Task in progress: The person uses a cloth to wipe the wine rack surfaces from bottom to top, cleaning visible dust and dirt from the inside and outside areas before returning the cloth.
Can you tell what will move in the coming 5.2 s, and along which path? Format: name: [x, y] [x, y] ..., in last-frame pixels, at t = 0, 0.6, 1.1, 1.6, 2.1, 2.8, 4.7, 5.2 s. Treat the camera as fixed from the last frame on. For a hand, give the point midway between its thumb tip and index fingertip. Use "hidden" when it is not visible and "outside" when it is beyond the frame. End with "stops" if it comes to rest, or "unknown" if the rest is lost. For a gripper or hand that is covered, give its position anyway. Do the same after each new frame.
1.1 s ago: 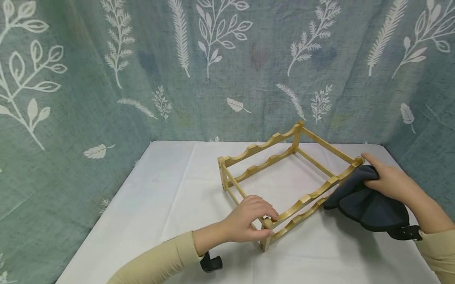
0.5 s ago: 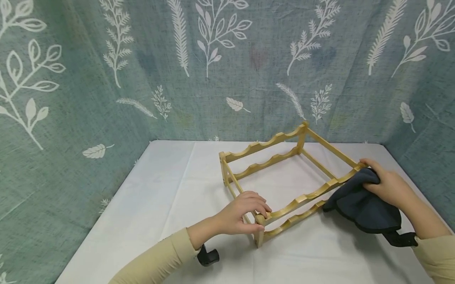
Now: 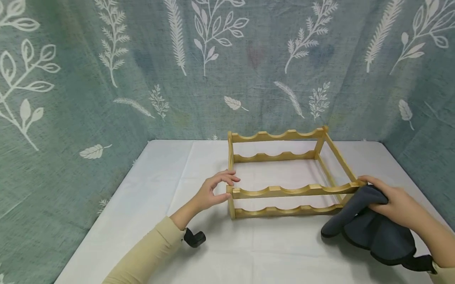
left hand: [225, 190] [216, 180] [217, 180] [217, 180] [218, 180] [217, 182] [225, 184] [225, 184]
right hand: [352, 189] [367, 191] [330, 118] [240, 153] [231, 163] [254, 164] [304, 164] [269, 162]

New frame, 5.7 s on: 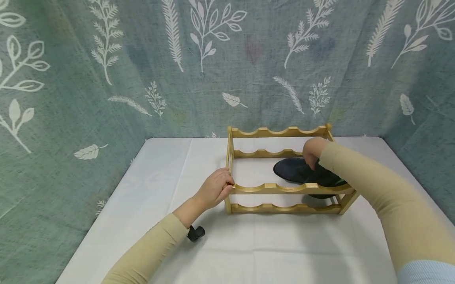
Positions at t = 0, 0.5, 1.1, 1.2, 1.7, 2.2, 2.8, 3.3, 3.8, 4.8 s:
right hand: [302, 168] [279, 157] [248, 146] [241, 145] [244, 139] [305, 137] [270, 141] [250, 141] [286, 138] [297, 128]

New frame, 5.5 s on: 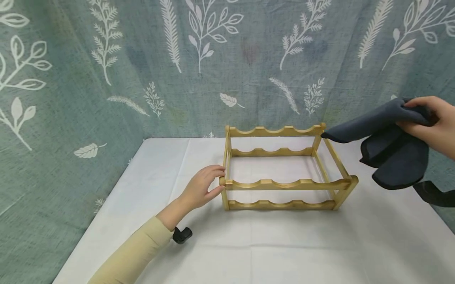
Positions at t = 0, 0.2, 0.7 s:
left hand: [216, 179] [207, 179] [187, 183]
right hand: [394, 113] [405, 128] [366, 175]

